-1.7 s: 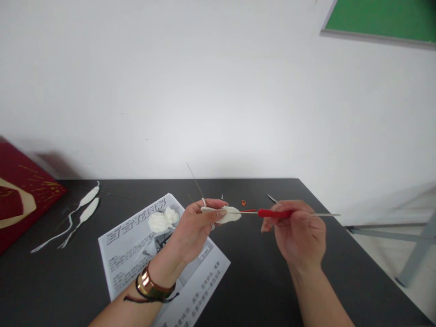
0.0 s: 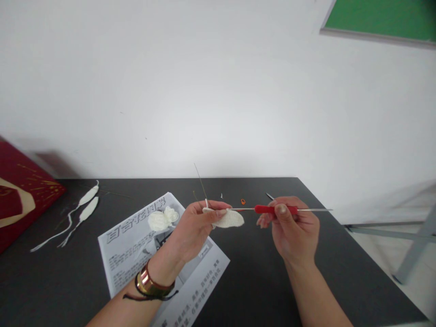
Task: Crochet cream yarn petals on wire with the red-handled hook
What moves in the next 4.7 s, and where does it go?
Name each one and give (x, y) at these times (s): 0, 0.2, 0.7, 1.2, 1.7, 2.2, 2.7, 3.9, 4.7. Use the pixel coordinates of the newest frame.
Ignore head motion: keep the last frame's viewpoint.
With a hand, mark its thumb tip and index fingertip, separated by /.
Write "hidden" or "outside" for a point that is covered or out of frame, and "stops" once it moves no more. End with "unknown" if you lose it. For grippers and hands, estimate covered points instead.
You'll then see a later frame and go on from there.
red-handled crochet hook: (275, 210) (275, 210) (273, 210) (245, 208) (255, 207) (259, 204) (264, 199) (256, 216) outside
cream crocheted petal on wire: (227, 218) (227, 218) (227, 219) (222, 215) (229, 211) (233, 216) (241, 213) (229, 245) outside
left hand: (227, 210)/(229, 207) (227, 211)/(229, 207) (229, 211)/(229, 208) (227, 206)/(217, 182) (205, 190)/(216, 194) (200, 186)/(208, 189) (194, 184)/(199, 189) (201, 243)/(209, 223) outside
right hand: (278, 204)/(275, 205) (278, 204)/(275, 204) (274, 205)/(271, 206) (235, 212)/(237, 203) (242, 207)/(247, 203) (246, 206)/(250, 203) (256, 201)/(258, 199) (241, 224)/(244, 223) outside/(239, 324)

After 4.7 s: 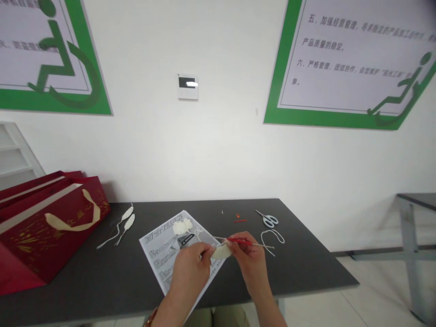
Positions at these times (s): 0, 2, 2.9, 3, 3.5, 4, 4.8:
red-handled crochet hook: (243, 242) (231, 205) (237, 207) (238, 206) (233, 207) stops
cream crocheted petal on wire: (221, 253) (221, 216) (223, 208) (225, 204) (217, 206) stops
left hand: (212, 249)/(215, 257) (207, 192)/(214, 193) (214, 205)/(218, 191) (220, 207)/(220, 189) (223, 203)/(214, 193) stops
right hand: (228, 242)/(231, 240) (223, 206)/(226, 204) (230, 203)/(231, 203) (231, 203)/(233, 202) (228, 206)/(227, 202) (230, 204)/(230, 203) (232, 203)/(230, 202)

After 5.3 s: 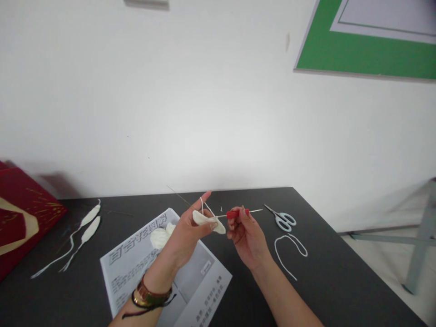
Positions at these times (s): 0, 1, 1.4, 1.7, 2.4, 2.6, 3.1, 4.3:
red-handled crochet hook: (238, 213) (248, 218) (241, 238) (249, 214) (226, 234) (238, 225) (247, 219) (251, 220)
cream crocheted petal on wire: (209, 222) (208, 224) (207, 221) (210, 222) (206, 218) (207, 220) (213, 235) (211, 236)
left hand: (218, 222)/(209, 192) (218, 222)/(207, 194) (214, 219)/(203, 193) (218, 219)/(207, 193) (214, 215)/(204, 194) (212, 218)/(208, 195) (223, 237)/(218, 204) (221, 236)/(217, 206)
right hand: (242, 209)/(234, 210) (249, 217)/(241, 219) (234, 238)/(226, 233) (252, 210)/(245, 213) (223, 243)/(218, 234) (235, 225)/(231, 219) (249, 213)/(244, 219) (253, 215)/(246, 221)

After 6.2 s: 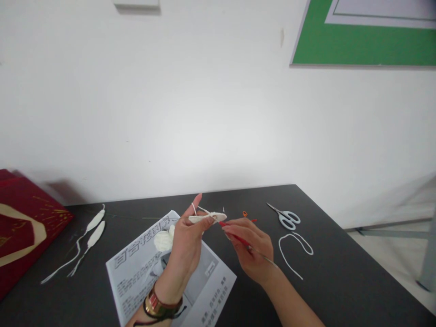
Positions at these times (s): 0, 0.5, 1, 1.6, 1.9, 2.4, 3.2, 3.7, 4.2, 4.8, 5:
red-handled crochet hook: (236, 236) (232, 234) (244, 241) (259, 223) (248, 214) (246, 216) (248, 223) (255, 226) (252, 219) (245, 218) (240, 237)
cream crocheted petal on wire: (208, 218) (204, 216) (209, 218) (215, 230) (215, 224) (215, 224) (208, 226) (208, 237) (210, 235) (213, 225) (212, 223)
left hand: (214, 216)/(201, 195) (212, 213)/(192, 189) (215, 217)/(201, 190) (222, 232)/(221, 205) (222, 221)/(215, 200) (221, 222)/(213, 201) (214, 226)/(212, 201) (211, 239)/(219, 214) (217, 240)/(221, 219) (221, 225)/(222, 209) (221, 222)/(213, 200)
right hand: (232, 237)/(224, 230) (234, 239)/(227, 231) (243, 245)/(237, 239) (265, 217)/(259, 220) (253, 207)/(252, 214) (243, 213)/(245, 215) (248, 223)/(245, 219) (255, 226)/(252, 226) (254, 215)/(250, 218) (247, 214)/(242, 215) (234, 235)/(230, 226)

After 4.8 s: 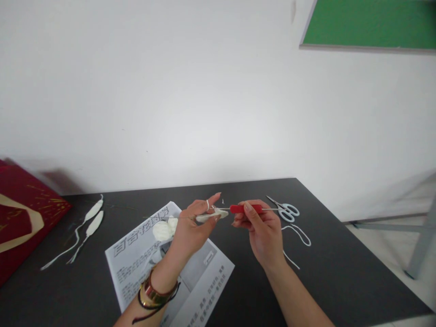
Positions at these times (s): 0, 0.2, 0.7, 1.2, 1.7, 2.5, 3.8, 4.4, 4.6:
red-handled crochet hook: (245, 209) (240, 228) (240, 230) (241, 209) (239, 212) (240, 218) (233, 229) (245, 211) (250, 209)
cream crocheted petal on wire: (212, 215) (211, 213) (209, 213) (211, 214) (215, 220) (223, 235) (210, 212) (208, 213) (205, 214)
left hand: (221, 216)/(222, 200) (221, 212)/(213, 190) (217, 210)/(210, 187) (217, 210)/(210, 188) (200, 220)/(214, 215) (204, 220)/(209, 238) (219, 210)/(198, 186) (215, 212)/(201, 181) (214, 213)/(198, 180)
right hand: (247, 205)/(242, 205) (234, 226)/(230, 217) (236, 230)/(229, 222) (244, 203)/(239, 204) (240, 207)/(238, 210) (238, 209)/(240, 214) (228, 228)/(223, 219) (244, 212)/(242, 209) (251, 209)/(248, 207)

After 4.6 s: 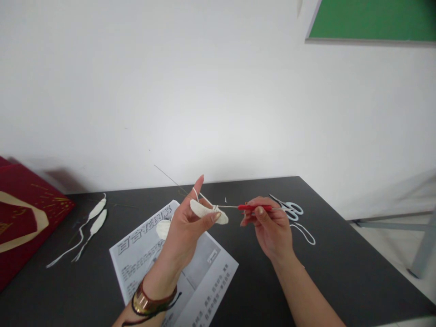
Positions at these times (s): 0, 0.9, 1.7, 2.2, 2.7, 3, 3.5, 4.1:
red-handled crochet hook: (255, 208) (262, 210) (259, 210) (259, 210) (261, 211) (264, 214) (265, 219) (268, 221)
cream crocheted petal on wire: (209, 213) (212, 219) (212, 218) (212, 218) (212, 220) (212, 224) (211, 222) (212, 228)
left hand: (218, 212)/(202, 178) (221, 220)/(211, 183) (222, 218)/(204, 180) (222, 218)/(203, 180) (222, 220)/(208, 182) (220, 225)/(211, 183) (221, 223)/(206, 180) (216, 231)/(216, 188)
right hand: (256, 207)/(252, 205) (265, 209)/(263, 209) (263, 208)/(258, 207) (263, 208)/(258, 207) (266, 209)/(261, 208) (267, 213)/(264, 212) (267, 221)/(264, 217) (270, 223)/(266, 223)

